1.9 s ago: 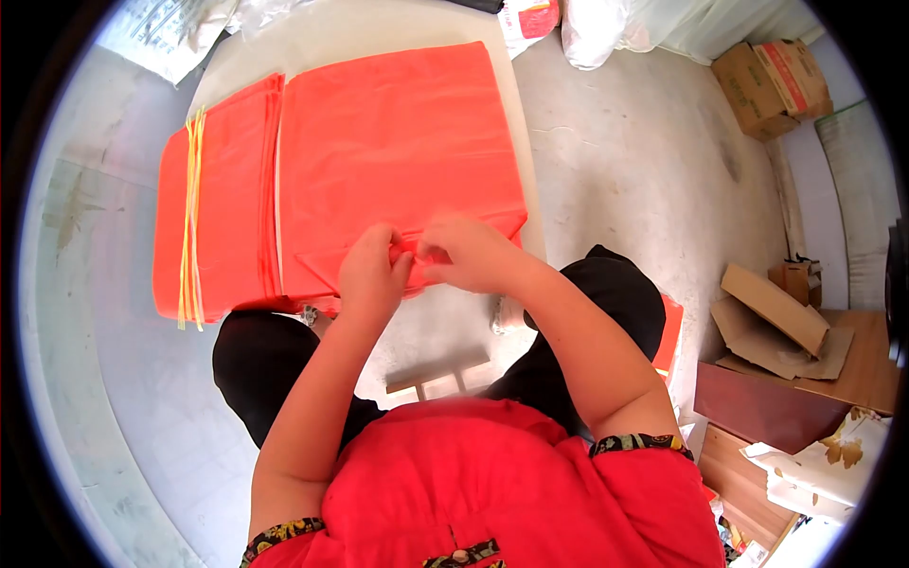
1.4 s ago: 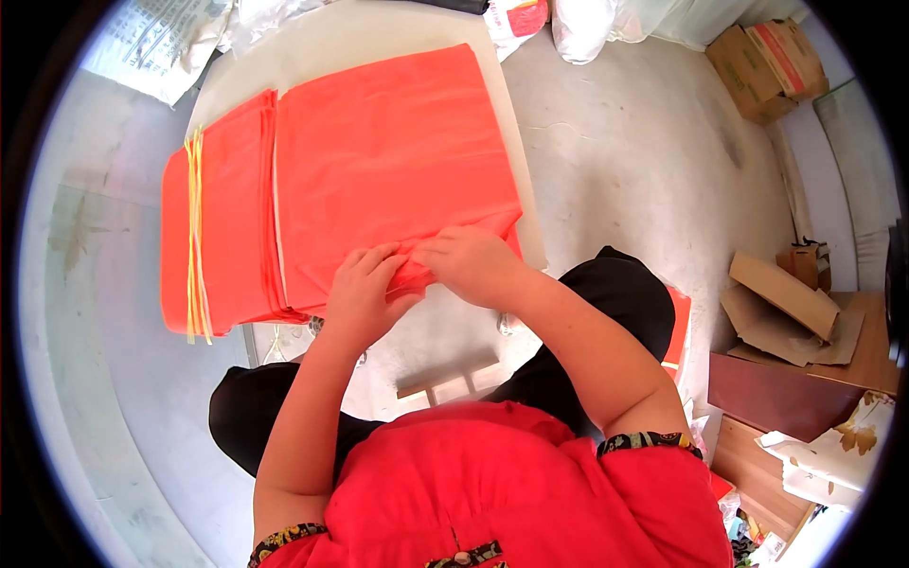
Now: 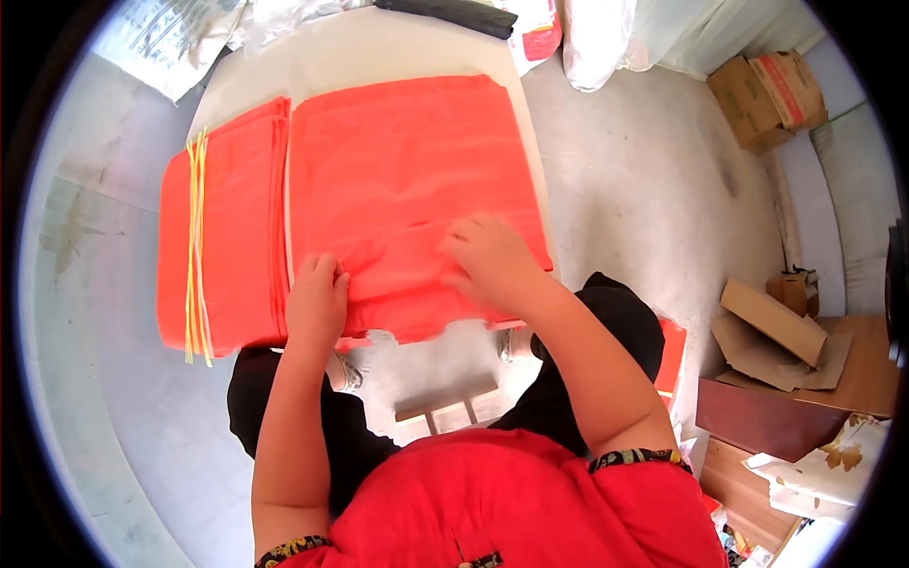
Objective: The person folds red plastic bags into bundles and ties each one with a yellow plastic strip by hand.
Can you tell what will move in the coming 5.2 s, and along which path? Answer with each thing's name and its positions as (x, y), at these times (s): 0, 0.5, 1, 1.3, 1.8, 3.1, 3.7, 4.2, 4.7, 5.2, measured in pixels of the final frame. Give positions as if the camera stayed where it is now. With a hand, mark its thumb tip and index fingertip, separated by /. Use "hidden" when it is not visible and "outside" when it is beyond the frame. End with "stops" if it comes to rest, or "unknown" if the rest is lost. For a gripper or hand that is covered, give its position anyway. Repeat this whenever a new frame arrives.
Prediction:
red plastic bag bundle: (412, 210) (410, 200) (408, 190) (416, 229) (417, 232) (421, 236) (423, 233) (423, 249) stops
left hand: (347, 279)/(334, 271) (326, 301)/(337, 270) (323, 288)/(324, 279) (316, 290)/(312, 293) (316, 255)/(296, 232) (369, 293)/(364, 248) (335, 304)/(361, 256) (337, 312)/(363, 272) (337, 319)/(360, 275) (324, 312)/(348, 273)
right hand: (462, 276)/(448, 254) (508, 261)/(478, 240) (522, 250)/(500, 231) (534, 254)/(533, 241) (530, 242)/(524, 226) (483, 288)/(469, 238) (530, 255)/(495, 230) (452, 312)/(434, 265) (549, 269)/(545, 228) (543, 284)/(516, 244)

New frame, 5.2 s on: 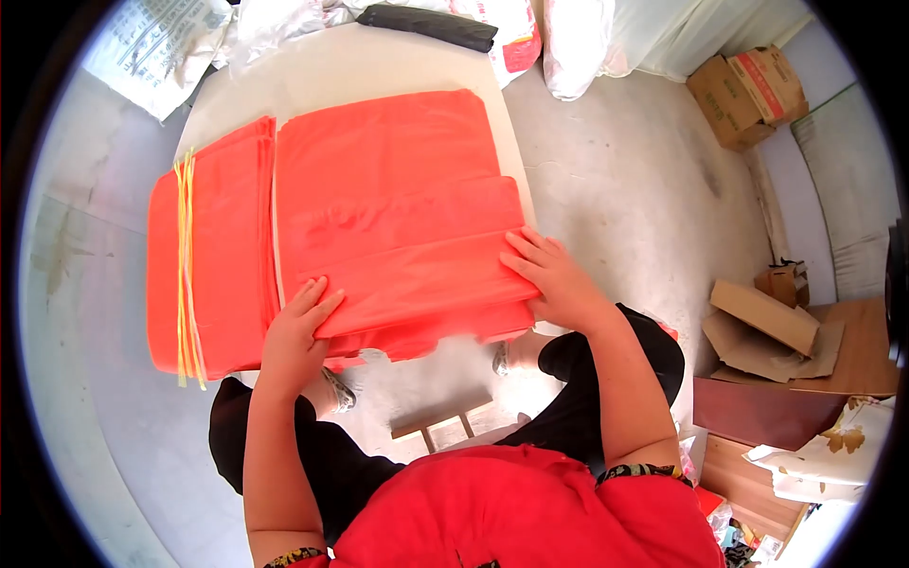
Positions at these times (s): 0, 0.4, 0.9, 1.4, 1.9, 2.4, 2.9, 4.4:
red plastic bag bundle: (412, 263) (419, 280) (417, 254) (418, 257) (460, 212) (415, 265) (425, 260) (418, 253)
left hand: (316, 333)/(339, 293) (309, 321)/(313, 306) (373, 297)/(370, 242) (364, 289)/(377, 255) (379, 307)/(387, 284) (404, 320)/(368, 265) (417, 330)/(411, 278) (442, 355)/(449, 305)
right hand: (533, 295)/(504, 257) (537, 276)/(521, 257) (530, 209)/(531, 191) (502, 263)/(474, 239) (595, 185)/(582, 151) (441, 268)/(450, 229) (450, 248)/(448, 216) (417, 259)/(434, 182)

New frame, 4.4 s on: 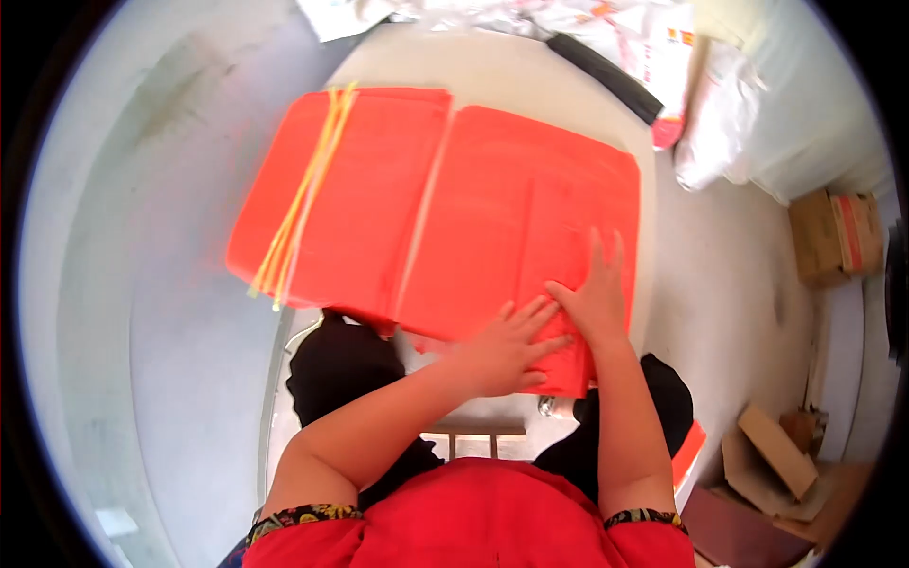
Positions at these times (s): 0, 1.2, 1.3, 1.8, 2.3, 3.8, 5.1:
red plastic bag bundle: (560, 281) (555, 282) (554, 284) (565, 285) (598, 285) (538, 287) (536, 292)
yellow plastic strip: hidden (285, 193) (280, 187) (401, 229) (459, 264) (577, 297) (512, 254)
left hand: (542, 376)/(565, 336) (245, 279)/(233, 271) (254, 274)/(229, 255) (496, 342)/(491, 332) (542, 316)/(567, 348) (502, 329)/(510, 272) (491, 286)/(490, 281)
right hand: (555, 285)/(598, 228) (553, 283)/(601, 227) (553, 284)/(600, 229) (565, 283)/(608, 233) (609, 267)/(634, 235) (612, 308)/(616, 317) (529, 300)/(522, 274)

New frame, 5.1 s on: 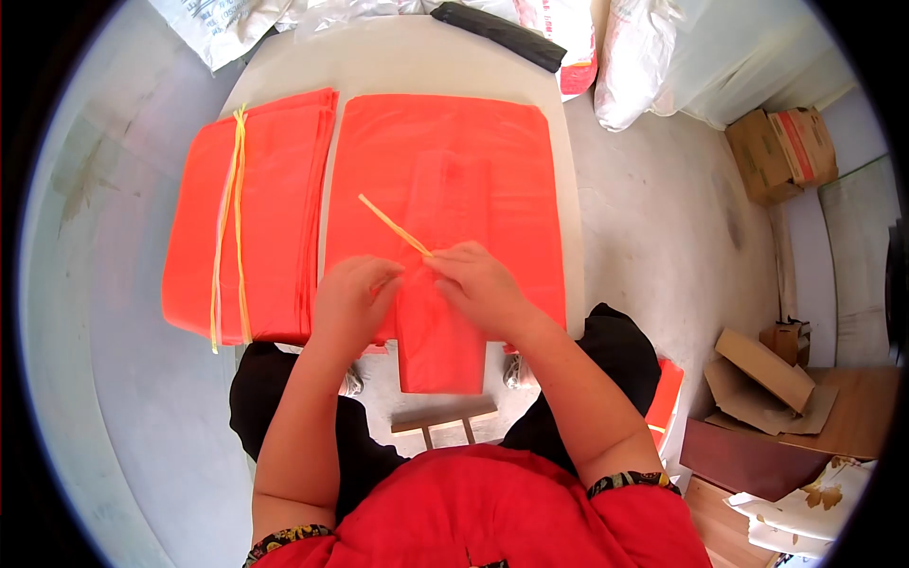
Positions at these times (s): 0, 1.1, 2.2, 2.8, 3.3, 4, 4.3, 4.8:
red plastic bag bundle: (445, 270) (445, 270) (445, 270) (463, 275) stops
yellow plastic strip: (412, 240) (436, 259) (430, 263) (453, 267) (450, 268) (439, 266) (449, 263) (450, 259)
left hand: (396, 279)/(393, 274) (423, 266)/(415, 267) (398, 263)/(394, 259) (426, 273)/(415, 265) (429, 273)/(411, 279) (438, 278)/(438, 281) (436, 260)/(441, 251) (441, 267)/(438, 270)
right hand: (442, 283)/(429, 257) (443, 270)/(442, 231) (453, 261)/(455, 259) (476, 256)/(478, 254) (474, 260)/(485, 263) (445, 269)/(452, 270) (450, 267)/(451, 269) (453, 268)/(458, 264)

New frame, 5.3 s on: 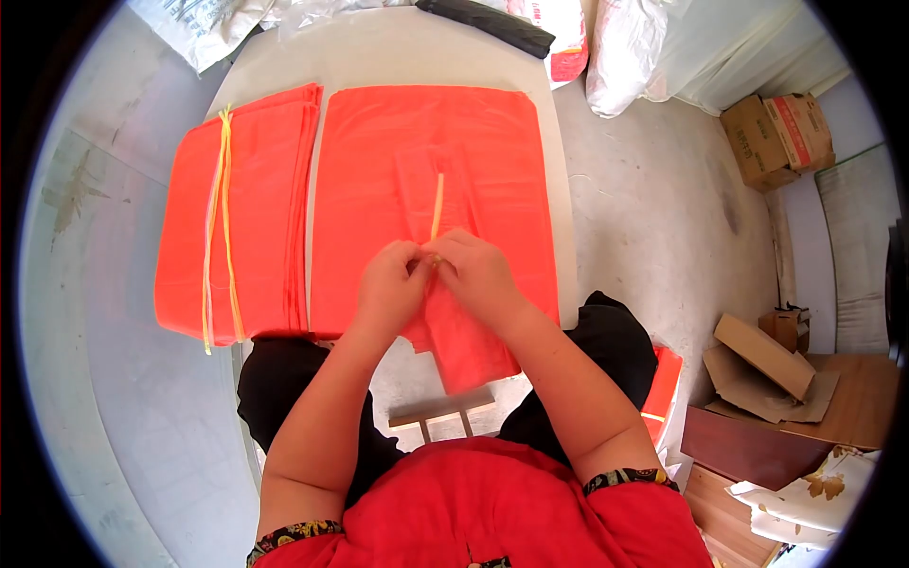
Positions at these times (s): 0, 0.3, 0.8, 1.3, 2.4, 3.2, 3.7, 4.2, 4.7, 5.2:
red plastic bag bundle: (449, 270) (449, 270) (449, 270) (449, 270) (449, 270) (434, 266) (495, 266) (533, 271) (742, 343) (656, 418)
yellow plastic strip: (435, 248) (435, 256) (432, 255) (436, 249) (443, 263) (422, 249) (492, 256) (534, 241) (746, 341) (655, 413)
left hand: (428, 258)/(424, 260) (428, 265)/(425, 265) (426, 261)/(425, 268) (422, 260)/(420, 268) (424, 291)/(420, 272) (420, 279)/(431, 270) (401, 274)/(385, 235) (414, 286)/(409, 240) (406, 279)/(404, 237) (405, 277)/(407, 236)
right hand: (439, 260)/(429, 249) (441, 258)/(435, 252) (436, 260)/(434, 246) (441, 266)/(436, 263) (484, 251)/(493, 249) (458, 284)/(452, 237) (519, 294)/(514, 243) (550, 278)/(545, 234) (744, 385)/(762, 335) (657, 440)/(664, 416)

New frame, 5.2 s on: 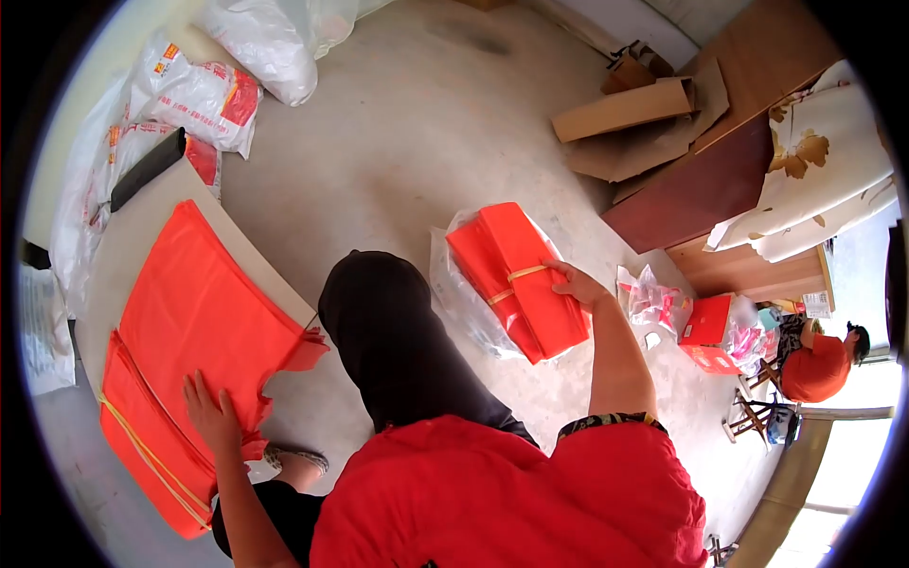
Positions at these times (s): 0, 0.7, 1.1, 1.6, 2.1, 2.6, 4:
right hand: (553, 292)/(541, 265) (515, 310)/(526, 269) (417, 356)/(401, 315) (398, 432)/(391, 423) (363, 405)/(367, 402) (334, 385)/(338, 387) (267, 373)/(259, 364)

